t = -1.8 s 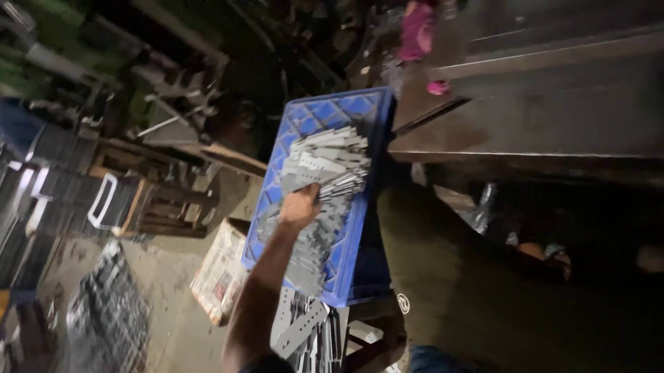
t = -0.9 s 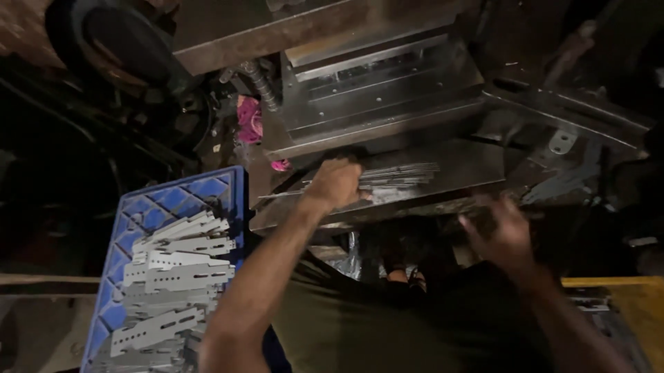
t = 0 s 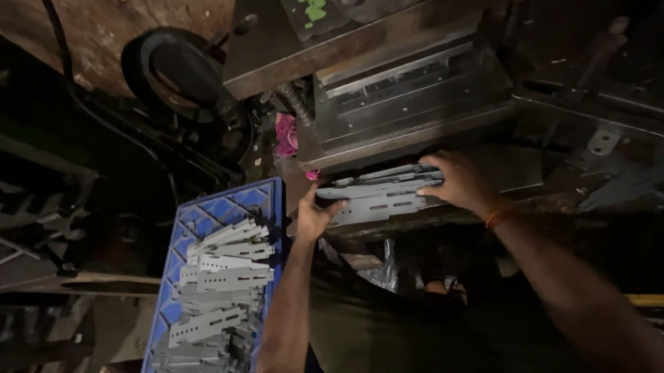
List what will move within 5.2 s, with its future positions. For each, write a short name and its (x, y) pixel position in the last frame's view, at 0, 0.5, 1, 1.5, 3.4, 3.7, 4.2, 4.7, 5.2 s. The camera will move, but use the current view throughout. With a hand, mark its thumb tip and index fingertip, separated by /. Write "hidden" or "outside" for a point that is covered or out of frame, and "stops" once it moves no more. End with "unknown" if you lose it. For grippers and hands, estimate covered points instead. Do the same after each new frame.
stack of flat grey metal strips: (379, 195) (380, 190) (384, 185) (386, 181) hidden hidden (420, 169) (407, 166) (407, 166)
slotted grey metal strip: hidden hidden hidden hidden hidden hidden hidden (396, 138) (398, 83)
left hand: (347, 205)/(326, 178) (342, 225)/(314, 185) (358, 204)/(328, 177) (367, 187)/(353, 173) unknown
right hand: (418, 192)/(421, 161) (417, 198)/(422, 157) (424, 196)/(418, 163) (425, 178)/(451, 142) unknown

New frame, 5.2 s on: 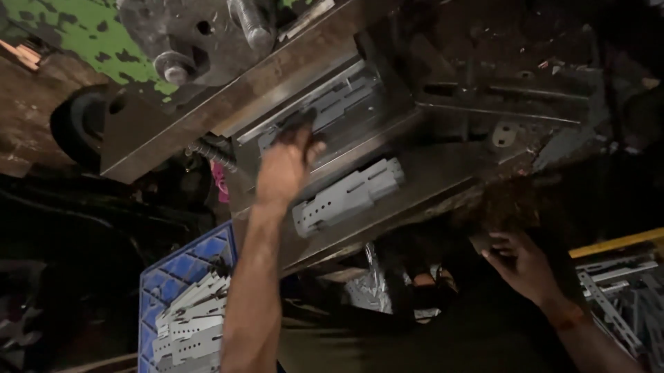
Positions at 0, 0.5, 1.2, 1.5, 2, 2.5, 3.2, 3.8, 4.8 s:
slotted grey metal strip: (316, 114) (307, 121) (311, 121) (412, 165) (528, 251) (541, 241) (318, 173) (529, 225) (520, 188)
slotted grey metal strip: hidden hidden (336, 197) (306, 170) (313, 120) (313, 120) (313, 120) (517, 218) hidden
slotted grey metal strip: hidden hidden hidden hidden hidden hidden (325, 195) (314, 106) hidden
left hand: (315, 153)/(313, 130) (322, 215)/(322, 187) (330, 225)/(340, 202) (300, 199)/(301, 178) (330, 160)/(323, 142) (323, 209)/(328, 188) (329, 224)/(337, 208) (298, 140)/(298, 127) (309, 199)/(319, 188)
right hand: (485, 255)/(493, 234) (480, 248)/(485, 230) (310, 164)/(310, 124) (424, 189)/(428, 168) (529, 233)/(514, 236) (528, 239)/(523, 246) (321, 157)/(302, 135) (526, 224)/(514, 213) (486, 217)/(497, 207)

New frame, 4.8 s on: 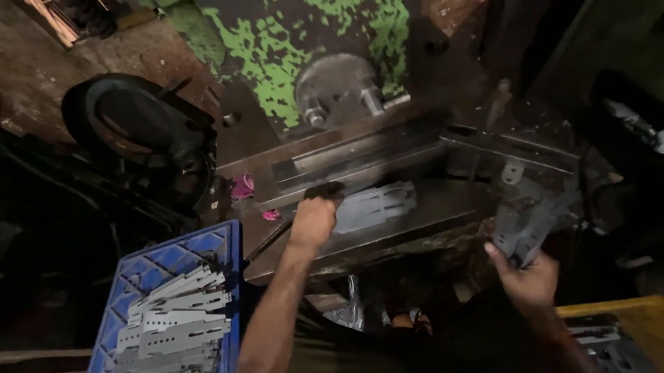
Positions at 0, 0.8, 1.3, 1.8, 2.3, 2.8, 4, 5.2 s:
slotted grey metal strip: (519, 230) (351, 188) (502, 283) (494, 275) (433, 214) (336, 186) (461, 255) (341, 200)
slotted grey metal strip: hidden (347, 206) (339, 130) (337, 132) (338, 150) (340, 168) hidden hidden
slotted grey metal strip: hidden hidden hidden hidden (349, 200) (348, 208) (335, 141) (342, 168)
left hand: (332, 210)/(342, 202) (336, 228)/(343, 215) (333, 149)/(337, 138) (322, 215)/(332, 208) (340, 231)/(344, 223) (341, 240)/(347, 229) (349, 214)/(338, 200) (344, 221)/(336, 207)
right hand: (490, 249)/(499, 243) (381, 181)/(375, 169) (508, 277)/(489, 271) (483, 270)/(475, 266) (439, 208)/(445, 188) (361, 184)/(357, 174) (460, 266)/(472, 241) (374, 204)/(373, 187)

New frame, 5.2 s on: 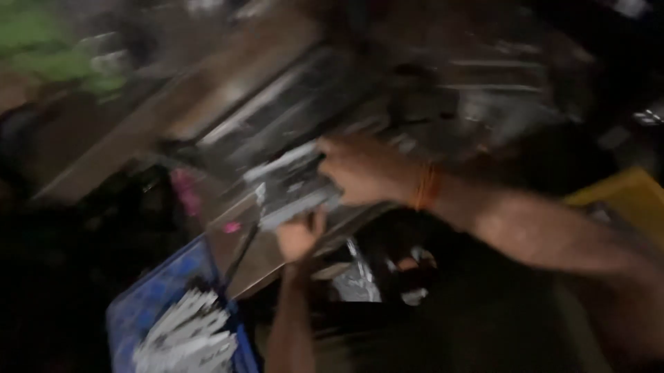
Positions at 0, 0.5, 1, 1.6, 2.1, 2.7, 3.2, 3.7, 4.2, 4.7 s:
slotted grey metal strip: (306, 205) outside hidden hidden hidden hidden hidden hidden hidden hidden
slotted grey metal strip: hidden hidden hidden (297, 123) (293, 132) (293, 132) (293, 132) (474, 177) (516, 224) (531, 178)
right hand: (344, 198)/(337, 178) outside (650, 322)/outside (482, 245)/(482, 224) (479, 247)/(480, 228) (467, 224)/(466, 200) (324, 187)/(314, 151) (478, 188)/(468, 178) (510, 211)/(499, 214) (499, 204)/(500, 202)

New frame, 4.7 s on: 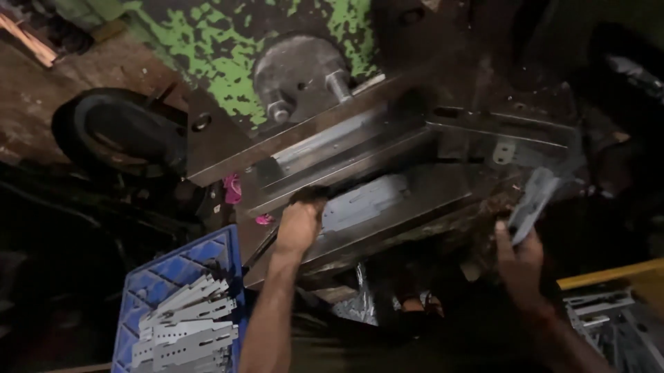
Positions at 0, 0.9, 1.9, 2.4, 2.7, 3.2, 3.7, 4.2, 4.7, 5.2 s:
slotted grey metal strip: (531, 207) (372, 190) (500, 240) (421, 199) (325, 178) (515, 197) (473, 259) (494, 230) (350, 185) (385, 214)
slotted grey metal strip: (332, 142) (360, 175) (487, 235) hidden hidden hidden hidden hidden hidden hidden
slotted grey metal strip: hidden (323, 201) (319, 122) (323, 130) (325, 134) (482, 194) hidden hidden hidden hidden
slotted grey metal strip: hidden hidden hidden (336, 198) (335, 204) (323, 130) (318, 128) (318, 128) (318, 128) (367, 179)
left hand: (324, 216)/(326, 204) (326, 224)/(331, 203) (330, 222)/(319, 200) (329, 231)/(336, 209) (337, 239)/(344, 215) (305, 157)/(305, 136) (341, 193)/(329, 179) (338, 212)/(328, 202) (341, 215)/(330, 210) (341, 219)/(331, 212)
right hand: (499, 225)/(500, 225) (400, 195)/(394, 171) (494, 232)/(482, 231) (430, 193)/(429, 170) (349, 173)/(341, 161) (480, 221)/(481, 199) (488, 254)/(467, 254) (461, 243)/(475, 235) (375, 183)/(370, 158) (413, 220)/(412, 193)

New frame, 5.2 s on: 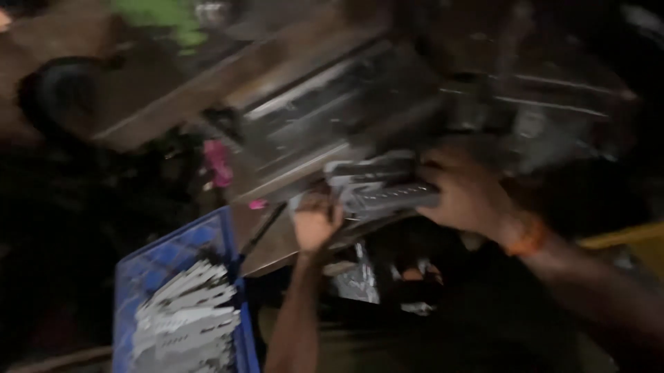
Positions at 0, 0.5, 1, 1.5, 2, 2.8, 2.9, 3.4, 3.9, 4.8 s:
slotted grey metal strip: (392, 198) outside hidden hidden hidden hidden hidden hidden hidden hidden
slotted grey metal strip: hidden hidden hidden (315, 163) (294, 106) (317, 130) (315, 126) (306, 109) (544, 183) (528, 222)
slotted grey metal strip: hidden hidden hidden hidden hidden hidden (342, 187) (334, 204) (321, 122) (294, 122)
left hand: (341, 202)/(330, 195) (338, 189)/(321, 192) (341, 209)/(333, 188) (297, 218)/(299, 195) (292, 149)/(294, 120) (314, 213)/(317, 205) (317, 222)/(322, 201) (336, 239)/(345, 212) (304, 173)/(302, 145) (322, 215)/(315, 194)
right hand: (424, 203)/(421, 174) outside (606, 274)/(631, 271) (467, 263)/(467, 247) (472, 256)/(470, 241) (471, 242)/(470, 226) (461, 222)/(463, 201) (310, 172)/(307, 129) (534, 208)/(525, 195) (512, 218)/(499, 220)

